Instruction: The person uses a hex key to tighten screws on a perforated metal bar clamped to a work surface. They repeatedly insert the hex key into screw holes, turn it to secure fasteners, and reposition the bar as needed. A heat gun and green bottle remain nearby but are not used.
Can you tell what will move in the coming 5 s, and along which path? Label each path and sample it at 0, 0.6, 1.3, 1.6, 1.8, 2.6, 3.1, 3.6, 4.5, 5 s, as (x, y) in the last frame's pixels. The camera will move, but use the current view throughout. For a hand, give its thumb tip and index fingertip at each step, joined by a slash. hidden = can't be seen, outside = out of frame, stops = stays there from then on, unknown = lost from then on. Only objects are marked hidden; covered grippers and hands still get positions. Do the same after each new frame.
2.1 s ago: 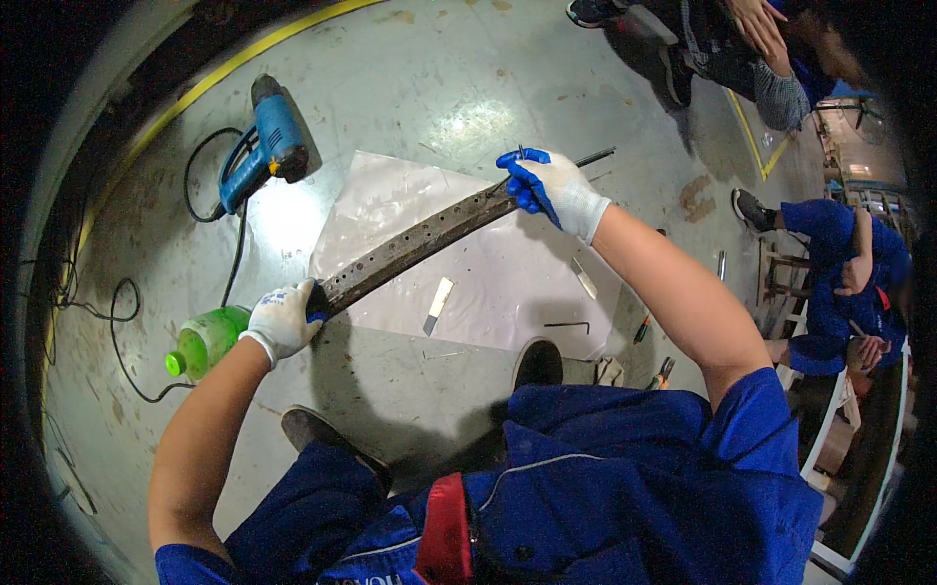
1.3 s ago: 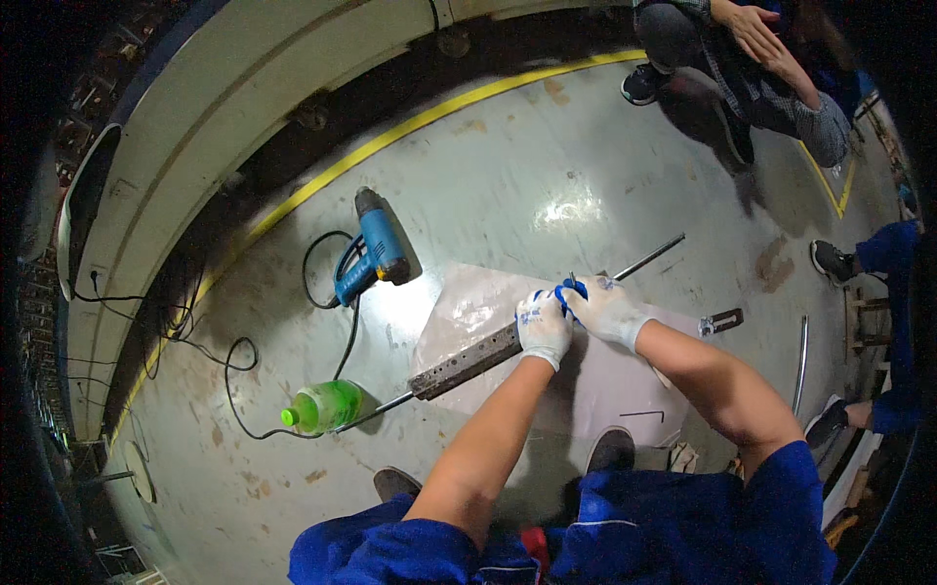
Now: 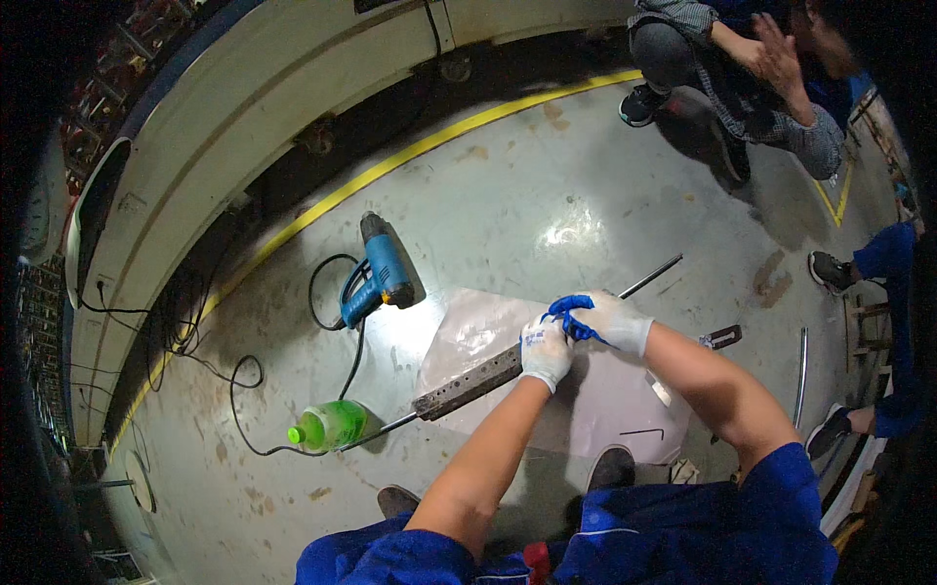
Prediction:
perforated metal bar with rod ends: (505, 364) (471, 383) (465, 385) (551, 343) (466, 383) (486, 371) (486, 375) (476, 377) (542, 350) (551, 348)
left hand: (569, 333)/(568, 319) (563, 329)/(560, 302) (569, 335)/(567, 314) (558, 329)/(559, 315) (558, 310)/(536, 312) (577, 333)/(568, 321) (560, 302)/(566, 323) (569, 330)/(568, 303) (555, 317)/(527, 294) (559, 322)/(560, 299)
right hand: (567, 317)/(554, 319) (574, 324)/(574, 310) (558, 326)/(563, 312) (558, 328)/(564, 314) (557, 326)/(563, 311) (565, 329)/(566, 317) (565, 327)/(563, 319) (550, 334)/(556, 323) (545, 326)/(551, 320) (551, 328)/(555, 313)

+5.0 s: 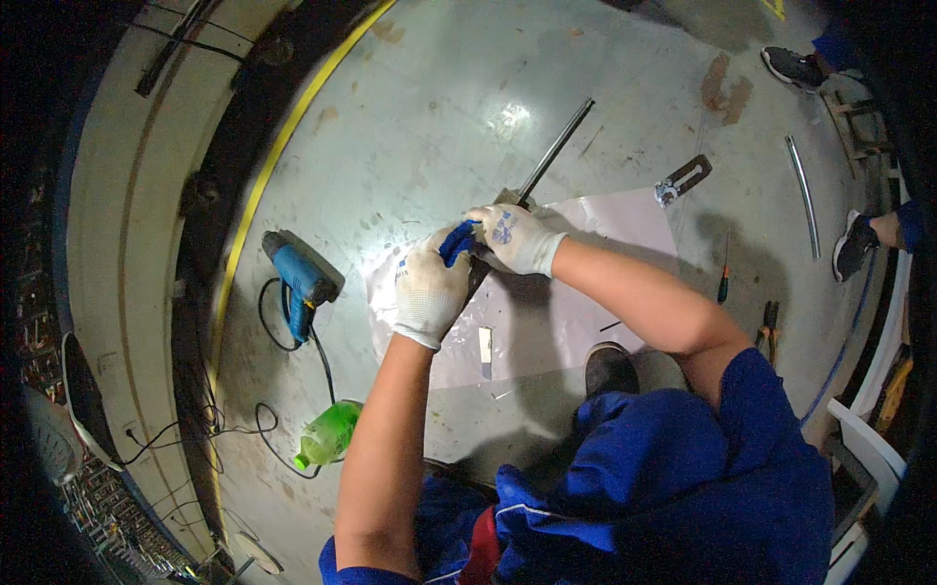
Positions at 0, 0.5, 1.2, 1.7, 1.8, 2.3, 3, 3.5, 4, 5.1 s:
perforated metal bar with rod ends: (474, 276) (468, 281) (484, 268) (467, 276) (467, 277) (467, 278) (432, 334) (460, 295) (459, 298) (469, 274)
large hex key: hidden hidden hidden (541, 170) (537, 171) (528, 177) hidden hidden hidden (498, 233)
left hand: (458, 252)/(451, 226) (455, 251)/(453, 234) (451, 247)/(463, 210) (447, 333)/(417, 303) (446, 334)/(418, 303) (449, 332)/(422, 304) (482, 254)/(457, 247) (514, 188)/(493, 187) (518, 204)/(516, 201) (471, 313)/(442, 283)
right hand: (472, 251)/(471, 233) (467, 251)/(469, 234) (467, 246)/(467, 229) (517, 187)/(521, 176) (513, 191)/(518, 178) (506, 194)/(514, 185) (489, 214)/(501, 186) (510, 210)/(504, 197) (510, 214)/(502, 196) (536, 234)/(533, 219)

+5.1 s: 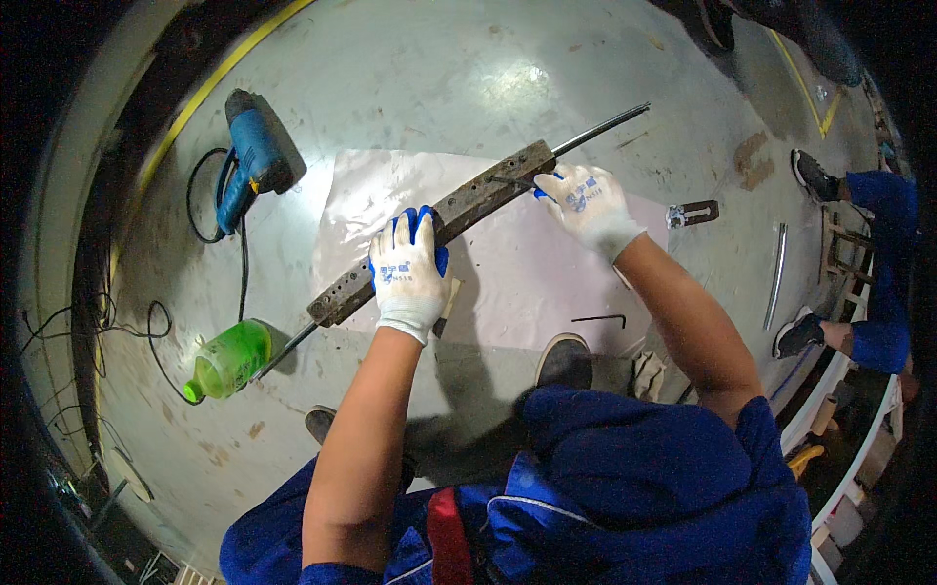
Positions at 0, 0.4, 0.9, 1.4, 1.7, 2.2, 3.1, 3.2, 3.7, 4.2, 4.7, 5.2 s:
perforated metal bar with rod ends: (447, 215) (446, 215) (443, 218) (413, 241) (423, 236) stops
large hex key: (512, 181) (511, 174) (514, 198) (448, 213) (428, 161) (507, 214) (599, 60) (599, 60) (607, 53) (500, 79) (481, 119) (477, 124)
left hand: (442, 256)/(422, 212) (442, 258)/(424, 211) (440, 255)/(417, 208) (326, 290)/(324, 242) (301, 373)/(294, 334) (306, 401)/(293, 362) (330, 392)/(316, 352) (326, 391)/(310, 350) (332, 429)/(312, 385) (452, 342)/(443, 295) (529, 337)/(519, 301) (503, 294)/(489, 257)
right hand: (546, 200)/(546, 184) (553, 178)/(550, 168) (525, 224)/(524, 181) (463, 246)/(450, 225) (470, 192)/(454, 180) (540, 241)/(539, 232) (569, 127)/(577, 115) (594, 105)/(606, 95) (635, 69)/(637, 66) (523, 114)/(521, 130) (499, 148)/(500, 158) (487, 154)/(492, 165)

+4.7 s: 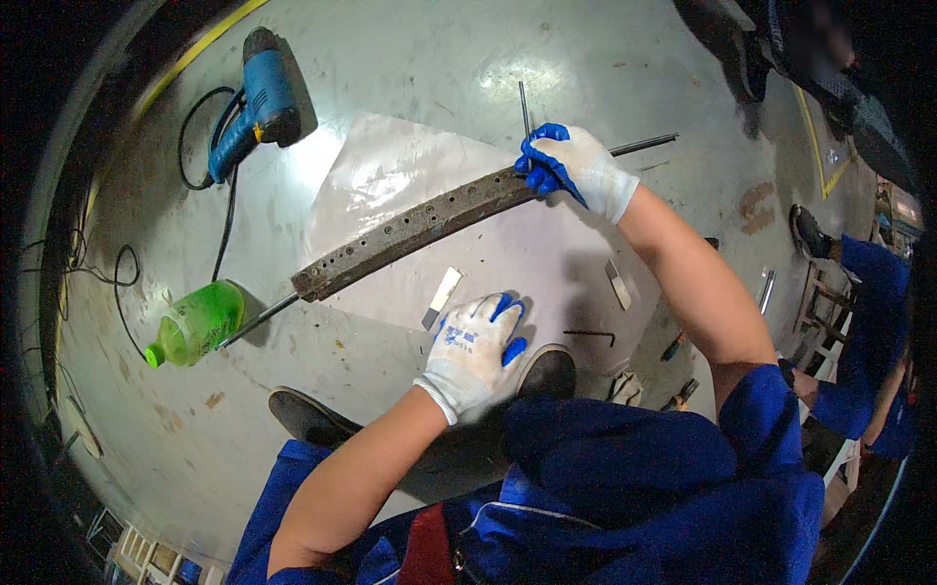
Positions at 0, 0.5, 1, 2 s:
perforated metal bar with rod ends: (426, 222) (426, 222) (413, 231) (395, 236)
left hand: (524, 343)/(519, 305) (505, 295)/(498, 255) (515, 190)/(504, 157) (495, 194)/(491, 174)
right hand: (527, 145)/(524, 155) (511, 148)/(514, 160) (513, 157)/(518, 164) (517, 229)/(524, 225)

